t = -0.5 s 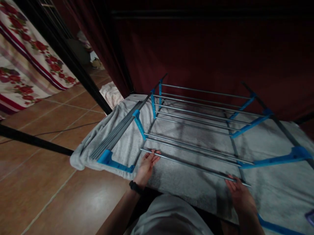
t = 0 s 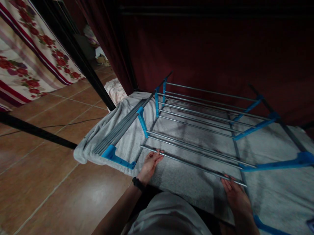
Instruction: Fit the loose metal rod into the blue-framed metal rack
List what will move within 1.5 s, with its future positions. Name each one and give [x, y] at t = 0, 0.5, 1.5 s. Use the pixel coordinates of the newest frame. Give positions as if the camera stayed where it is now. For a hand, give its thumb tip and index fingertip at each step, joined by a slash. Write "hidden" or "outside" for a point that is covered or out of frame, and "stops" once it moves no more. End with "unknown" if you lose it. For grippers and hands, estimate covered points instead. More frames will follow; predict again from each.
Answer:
right hand: [226, 177]/[226, 179] [231, 179]/[231, 182] [220, 172]/[220, 176]

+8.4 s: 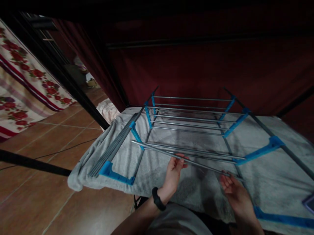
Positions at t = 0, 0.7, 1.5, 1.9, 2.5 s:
thin metal rod: [181, 157] [218, 109] [179, 164] [181, 165] [186, 166]
left hand: [184, 158]/[183, 158] [188, 148]/[193, 141] [178, 168]/[184, 166] [179, 170]/[184, 167] [162, 166]/[165, 165]
right hand: [227, 176]/[228, 174] [208, 174]/[208, 171] [218, 174]/[221, 174] [226, 171]/[226, 172] [231, 171]/[232, 174]

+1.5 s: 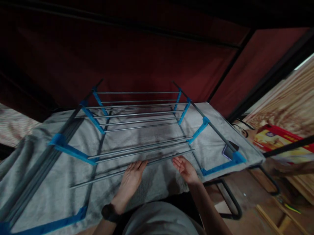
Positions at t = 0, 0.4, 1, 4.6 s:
thin metal rod: [143, 165] [145, 165] [151, 163] [148, 164]
left hand: [142, 170]/[149, 165] [144, 171]/[149, 165] [125, 175]/[129, 171] [113, 174]/[109, 175]
right hand: [177, 158]/[179, 158] [182, 154]/[183, 155] [186, 152]/[187, 153] [187, 155]/[189, 157]

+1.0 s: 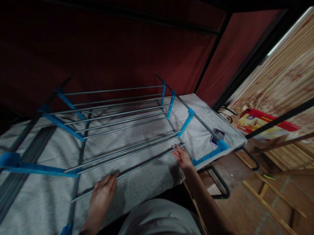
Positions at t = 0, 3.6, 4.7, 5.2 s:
left hand: [114, 181]/[119, 176] [100, 183]/[95, 185] unknown

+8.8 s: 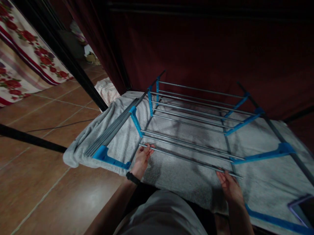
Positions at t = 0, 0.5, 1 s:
left hand: [152, 144]/[148, 146] [161, 150]/[156, 150] [162, 151]/[157, 151]

